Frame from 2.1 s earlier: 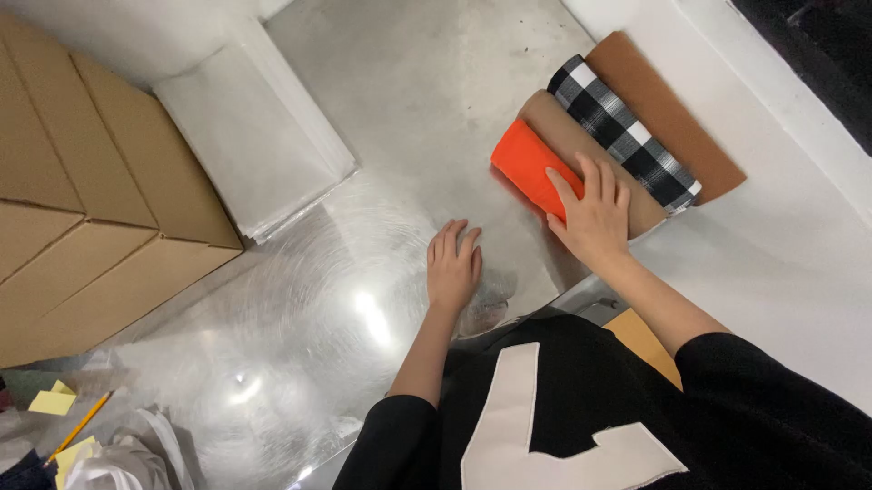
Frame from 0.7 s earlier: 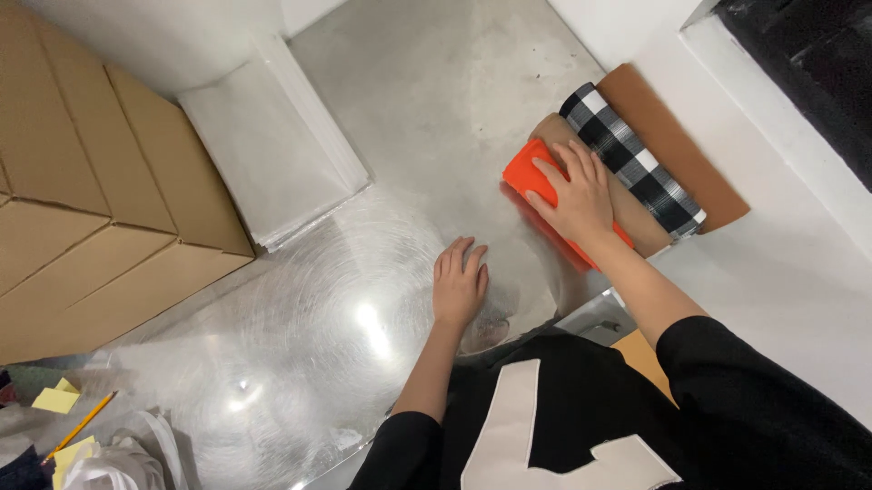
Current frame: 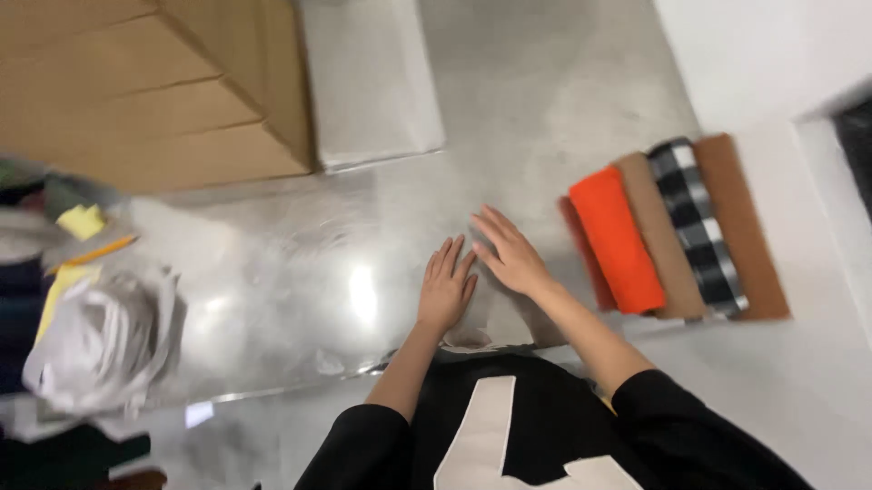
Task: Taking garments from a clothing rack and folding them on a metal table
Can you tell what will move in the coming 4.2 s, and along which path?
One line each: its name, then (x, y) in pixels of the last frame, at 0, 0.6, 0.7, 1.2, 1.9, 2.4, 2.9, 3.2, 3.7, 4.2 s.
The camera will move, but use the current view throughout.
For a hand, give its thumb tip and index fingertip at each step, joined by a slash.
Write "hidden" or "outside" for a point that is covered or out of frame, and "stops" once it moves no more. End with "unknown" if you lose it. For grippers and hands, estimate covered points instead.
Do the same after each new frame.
left hand: (476, 275)/(476, 251) (215, 488)/(188, 477) outside outside outside outside outside outside outside outside
right hand: (471, 243)/(469, 214) (290, 292)/(277, 275) (244, 319)/(226, 304) outside outside outside outside outside outside outside

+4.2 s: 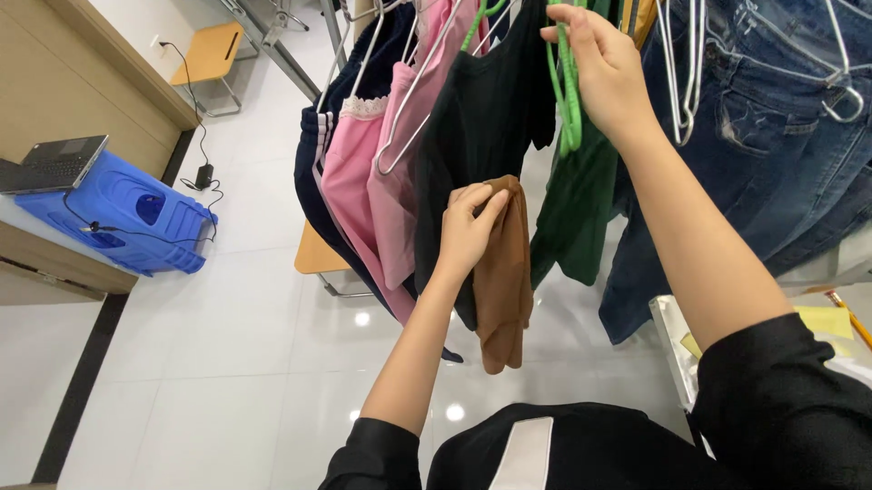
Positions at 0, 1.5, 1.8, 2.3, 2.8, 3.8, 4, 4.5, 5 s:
brown T-shirt: (504, 272) (521, 373) (506, 378) (476, 380) (476, 397) (440, 363) (438, 384) (436, 412) (472, 403)
left hand: (503, 194)/(499, 210) (455, 452)/(457, 412) (403, 402)/(405, 399) (340, 376)/(340, 372) (362, 373)/(345, 396) (406, 364)/(413, 346) (420, 386)/(424, 363) (419, 400)/(429, 385) (405, 388)/(400, 382)
right hand: (578, 18)/(549, 11) (493, 344)/(496, 340) (517, 364)/(536, 363) (548, 374)/(557, 376) (540, 368)/(540, 375) (398, 380)/(405, 376) (423, 376)/(414, 377) (397, 415)/(427, 358) (398, 391)/(409, 378)

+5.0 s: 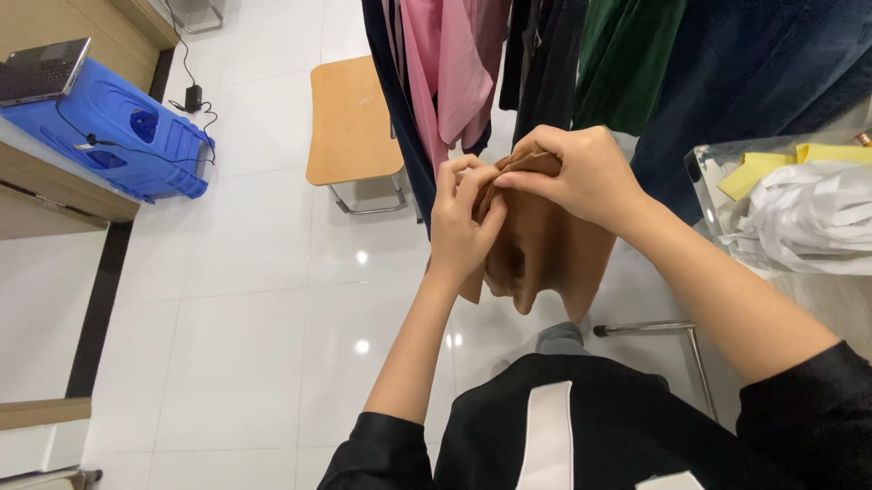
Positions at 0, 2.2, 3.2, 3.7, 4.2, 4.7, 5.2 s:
brown T-shirt: (538, 238) outside outside outside outside outside outside
left hand: (497, 192)/(498, 176) outside outside outside outside outside outside

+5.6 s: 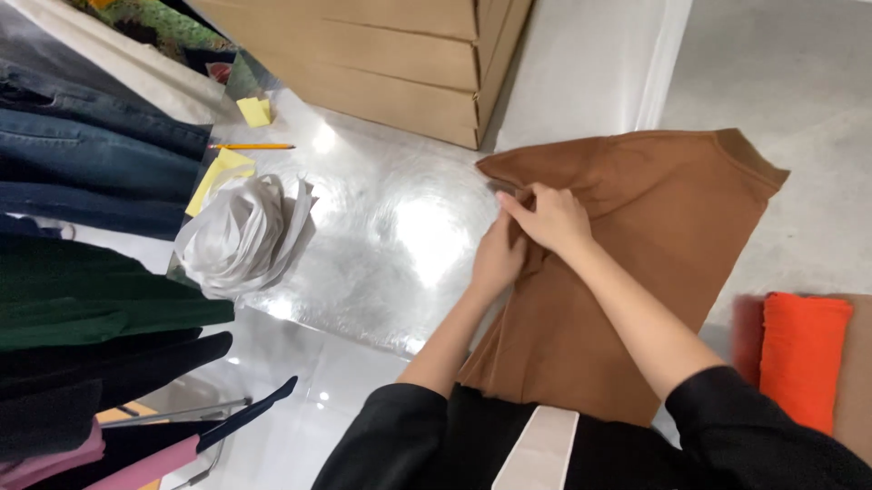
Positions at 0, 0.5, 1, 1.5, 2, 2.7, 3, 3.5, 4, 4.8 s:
brown T-shirt: (606, 272) (614, 287) (612, 297) (612, 298) (624, 294) (619, 283) (615, 290) (612, 294) (607, 289) (599, 302)
left hand: (523, 236)/(515, 202) (543, 275)/(521, 243) (537, 270)/(530, 261) (514, 286)/(535, 280) (549, 250)/(561, 241) (606, 151)/(620, 144) (600, 149)/(610, 145) (645, 178)/(646, 174) (612, 161)/(625, 138) (589, 185)/(598, 173)
right hand: (498, 198)/(524, 198) (578, 185)/(575, 183) (632, 229)/(628, 221) (640, 316)/(654, 303) (750, 247)/(763, 233) (779, 185)/(772, 187) (747, 203)/(753, 196) (727, 226)/(731, 222) (706, 217)/(718, 194) (701, 252)/(707, 246)

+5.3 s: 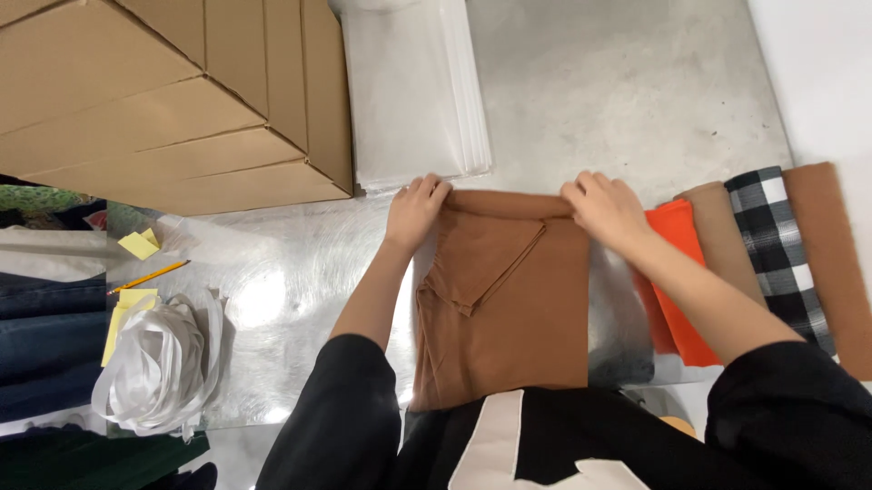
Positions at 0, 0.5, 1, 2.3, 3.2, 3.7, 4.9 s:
brown T-shirt: (507, 293) (500, 298) (501, 302) (497, 340) (499, 355) (516, 322) (508, 306)
left hand: (437, 196)/(444, 189) (436, 221)/(438, 214) (433, 233)/(442, 208) (433, 293)/(439, 282) (439, 316)/(422, 287) (444, 283)/(423, 242) (433, 282)/(424, 255)
right hand: (577, 216)/(569, 196) (560, 223)/(566, 211) (557, 256)/(562, 224) (553, 307)/(549, 291) (538, 328)/(546, 293) (541, 257)/(544, 234) (492, 238)/(493, 206)

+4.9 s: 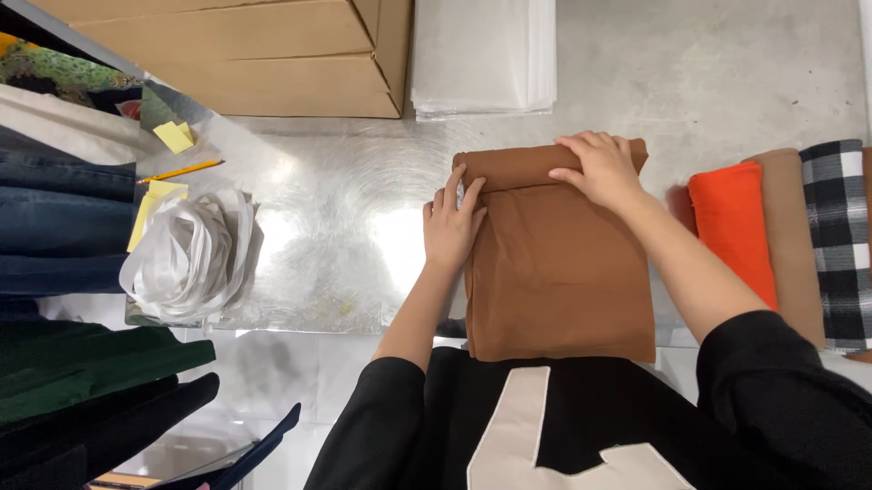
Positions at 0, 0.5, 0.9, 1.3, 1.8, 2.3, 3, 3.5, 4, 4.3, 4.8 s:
brown T-shirt: (556, 245) (552, 259) (550, 274) (550, 281) (554, 285) (548, 291) (542, 231) (542, 249) (543, 252) (538, 258) (530, 277)
left hand: (481, 212)/(480, 180) (489, 277)/(458, 236) (485, 333)/(463, 295) (485, 254)/(485, 225) (486, 270)/(501, 248) (498, 284)/(501, 272) (517, 272)/(519, 238) (519, 277)/(505, 231) (519, 285)/(500, 225) (517, 283)/(522, 248) (477, 250)/(478, 264)
right hand: (551, 173)/(557, 142) (551, 202)/(545, 167) (546, 236)/(545, 197) (551, 263)/(544, 225) (548, 215)/(553, 189) (540, 255)/(543, 224) (536, 183)/(551, 159) (538, 230)/(545, 221) (541, 212)/(560, 194) (533, 237)/(560, 208) (525, 282)/(542, 247)

